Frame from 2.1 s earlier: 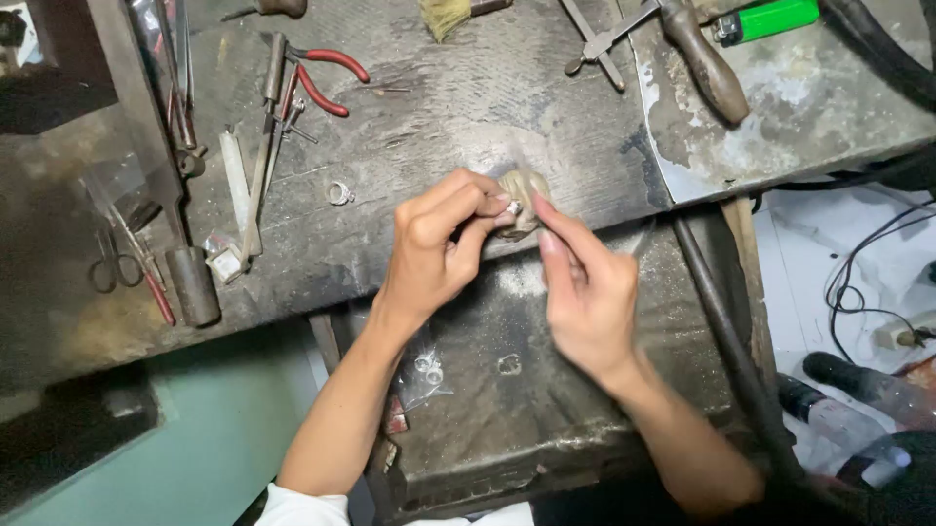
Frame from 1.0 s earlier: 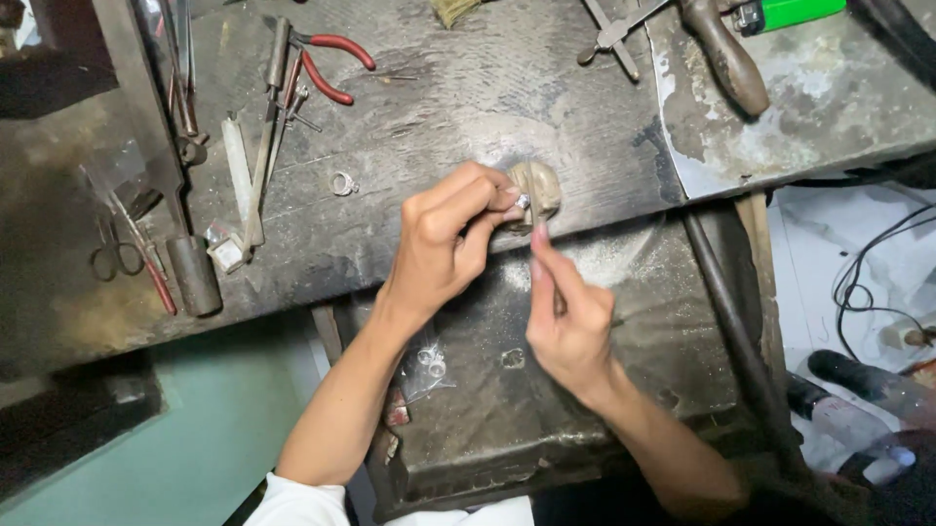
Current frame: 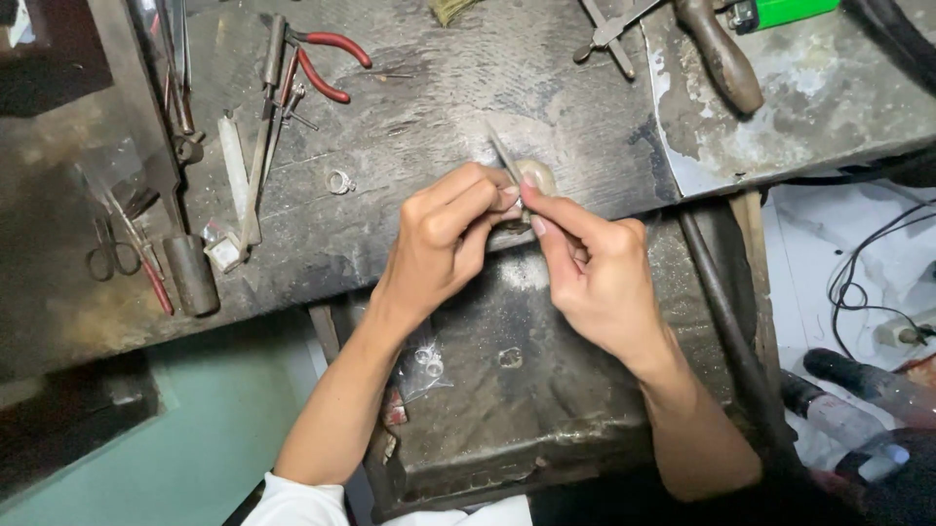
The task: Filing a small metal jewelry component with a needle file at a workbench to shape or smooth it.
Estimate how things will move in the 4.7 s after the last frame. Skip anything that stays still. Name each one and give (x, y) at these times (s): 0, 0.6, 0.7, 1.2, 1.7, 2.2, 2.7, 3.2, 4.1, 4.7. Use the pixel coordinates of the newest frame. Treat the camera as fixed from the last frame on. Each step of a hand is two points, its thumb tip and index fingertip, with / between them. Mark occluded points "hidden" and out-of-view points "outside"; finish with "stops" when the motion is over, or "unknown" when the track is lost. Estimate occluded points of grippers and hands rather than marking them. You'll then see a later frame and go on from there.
silver ring: (518, 203) (520, 200) (519, 200) (517, 201) (519, 206) (517, 204) (521, 207) (549, 241) stops
red-handled needle file: (528, 194) (554, 235) (541, 265) (534, 242) (532, 222) (525, 193) (530, 190) (592, 195) (604, 203) (596, 202)
left hand: (518, 200)/(503, 218) (518, 200)/(506, 213) (514, 198)/(503, 214) (517, 199)/(506, 215) (518, 206)/(509, 218) (517, 203)/(507, 213) (521, 209)/(511, 213) (549, 244)/(542, 234) (551, 249)/(545, 242) (557, 254)/(557, 245)
right hand: (539, 222)/(517, 205) (557, 271)/(545, 236) (548, 294)/(531, 271) (541, 278)/(524, 260) (542, 254)/(520, 231) (536, 219)/(514, 196) (543, 194)/(518, 164) (565, 238)/(560, 233) (559, 253)/(570, 236) (559, 251)/(564, 236)

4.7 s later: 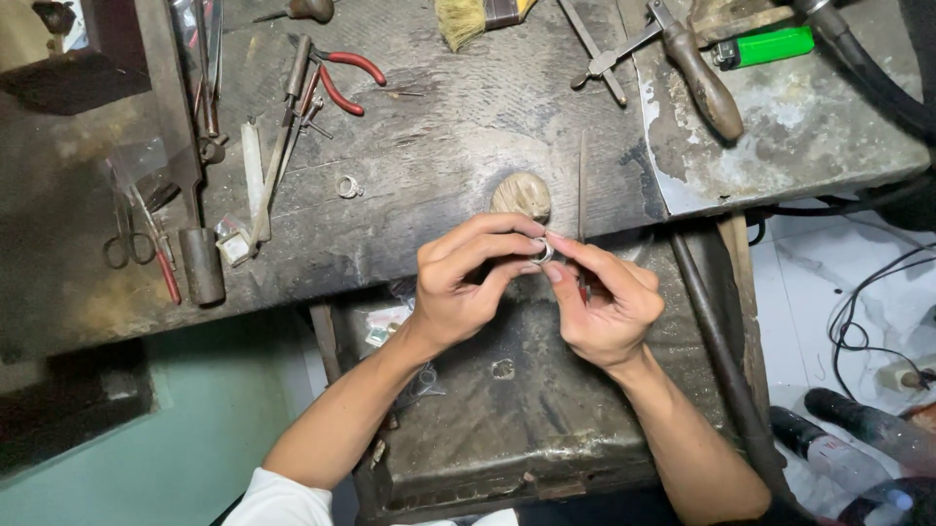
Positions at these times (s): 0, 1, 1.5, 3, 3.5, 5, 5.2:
silver ring: (540, 250) (535, 250) (538, 254) (464, 213) (464, 213) (463, 193) (465, 194)
red-handled needle file: (582, 212) (577, 212) (577, 217) (559, 213) (562, 219) (565, 207) (565, 207)
left hand: (542, 257)/(543, 248) (532, 254)/(512, 215) (542, 263)/(540, 258) (439, 185)/(440, 190) outside (473, 208)/(461, 201) (473, 209)/(464, 206)
right hand: (546, 257)/(551, 242) (543, 254)/(546, 240) (546, 255)/(541, 246) (579, 228)/(587, 210) (558, 238)/(570, 219) outside outside

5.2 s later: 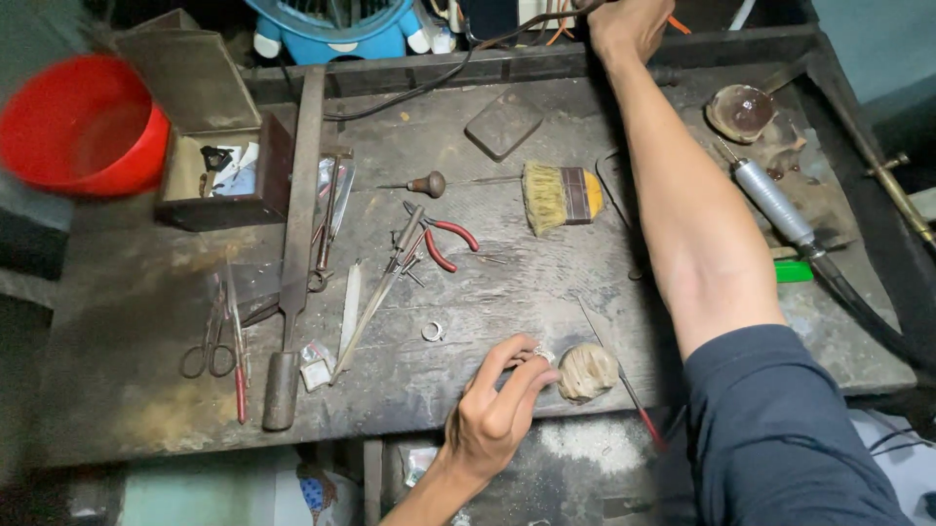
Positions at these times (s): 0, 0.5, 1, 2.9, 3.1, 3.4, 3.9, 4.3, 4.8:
silver ring: (544, 357) (545, 357) (541, 356) (517, 356) (515, 359) (514, 360) (507, 360) (543, 391) (578, 458)
left hand: (551, 371)/(542, 367) (550, 372)/(549, 369) (549, 372)/(547, 368) (523, 368)/(515, 370) (525, 371)/(514, 372) (522, 371)/(512, 373) (512, 372)/(507, 371) (547, 405)/(538, 407) (583, 473)/(579, 447)
right hand: (594, 5)/(620, 7) (589, 5)/(626, 14) (581, 5)/outside outside unknown

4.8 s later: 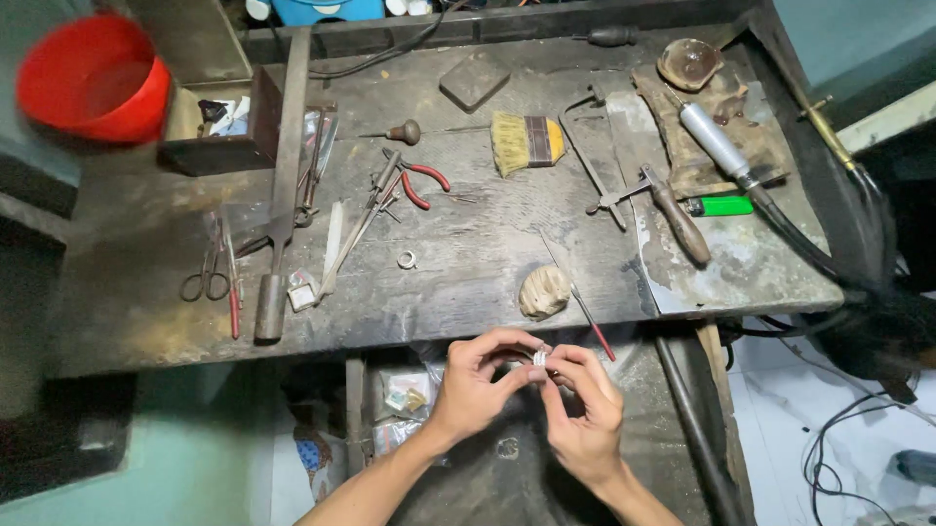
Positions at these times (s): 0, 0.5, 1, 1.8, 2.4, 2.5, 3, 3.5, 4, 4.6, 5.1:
silver ring: (540, 358) (550, 371) (545, 375) (561, 251) (562, 269) (564, 270) (561, 267) (560, 266) (554, 266) (535, 253) (502, 277)
red-handled needle file: (576, 294) (576, 294) (576, 294) (599, 306) (622, 350) (622, 343) (607, 335) (611, 337) (575, 326) (602, 271) (592, 267)
left hand: (543, 368)/(540, 347) (532, 360)/(532, 357) (548, 387)/(550, 364) (562, 261)/(566, 239) (558, 267)/(563, 252) (561, 269)/(563, 242) (556, 262)/(562, 257) (556, 257)/(555, 263) (556, 273)/(561, 258) (542, 255)/(531, 251) (566, 379)/(557, 351)
right hand: (544, 375)/(544, 366) (548, 381)/(551, 379) (547, 388)/(541, 381) (622, 358)/(612, 319) (640, 373)/(638, 357) (642, 367)/(637, 349) (626, 369)/(623, 346) (616, 376)/(632, 350) (577, 358)/(581, 330) (622, 293)/(610, 276) (597, 371)/(589, 348)

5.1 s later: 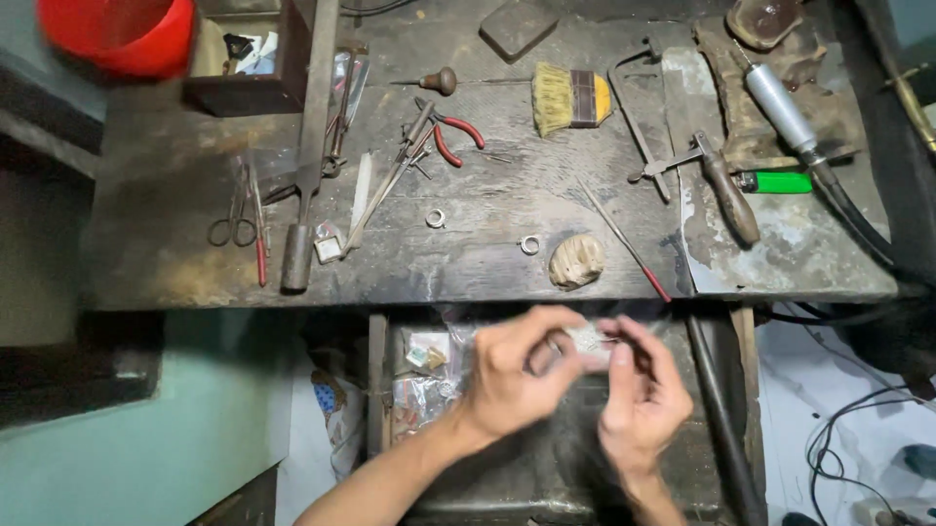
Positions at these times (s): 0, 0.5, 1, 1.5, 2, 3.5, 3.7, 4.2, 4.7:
silver ring: (529, 245) (529, 245) (529, 245) (529, 245) (529, 245) (584, 255) stops
long steel file with metal handle: (386, 178) (386, 178) (387, 175) (471, 265) (648, 376) (592, 337) (592, 296) (596, 268) (594, 269)
left hand: (593, 354)/(586, 326) (510, 338)/(570, 331) (386, 220)/(366, 195) (420, 319)/(434, 269) (521, 274)/(523, 250) (577, 261)/(589, 255) (580, 260)/(588, 259) (588, 251)/(592, 263) (586, 253)/(592, 261)
right hand: (624, 348)/(617, 325) (502, 504)/(483, 424) (590, 389)/(599, 361) (604, 377)/(634, 358) (640, 390)/(648, 373) (588, 372)/(595, 343) (591, 329)/(592, 300) (597, 307)/(597, 276) (591, 308)/(590, 279)

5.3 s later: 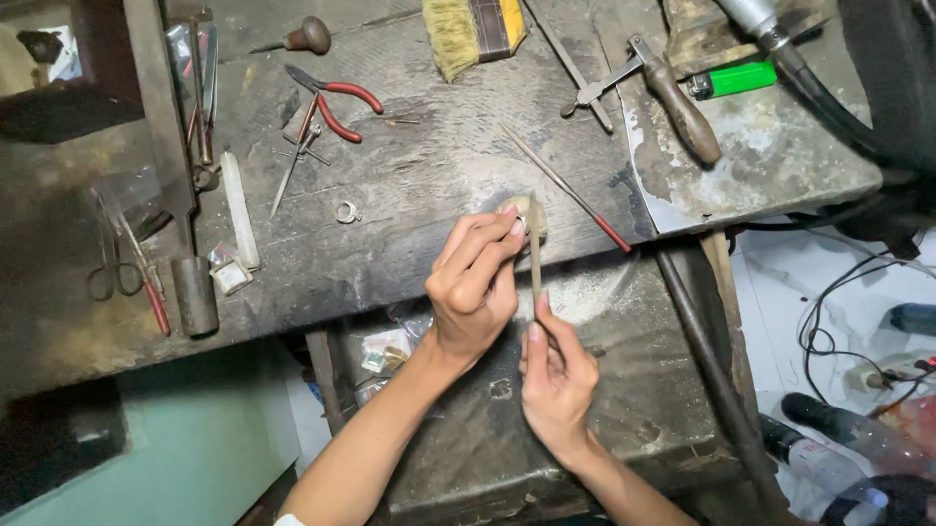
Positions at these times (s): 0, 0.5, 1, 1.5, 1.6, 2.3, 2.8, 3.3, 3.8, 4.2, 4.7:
silver ring: (521, 224) (519, 226) (520, 226) (518, 227) (518, 229) (508, 204) (517, 241) stops
long steel file with metal handle: (537, 302) (537, 307) (543, 289) (549, 271) (531, 237) (538, 289) (552, 314) (543, 331) (538, 333) (536, 326) (539, 336)
left hand: (511, 235)/(519, 241) (515, 231)/(524, 245) (515, 231)/(523, 242) (514, 234)/(522, 245) (514, 234)/(521, 247) (500, 209)/(510, 196) (511, 252)/(513, 234) (506, 241)/(504, 247) stops
right hand: (532, 329)/(533, 298) (536, 328)/(532, 303) (545, 317)/(538, 294) (557, 297)/(543, 275) (547, 273)/(532, 253) (540, 335)/(556, 289) (555, 349)/(561, 314) (543, 359)/(545, 328) (532, 356)/(536, 326) (534, 356)/(535, 328) (538, 364)/(541, 333)

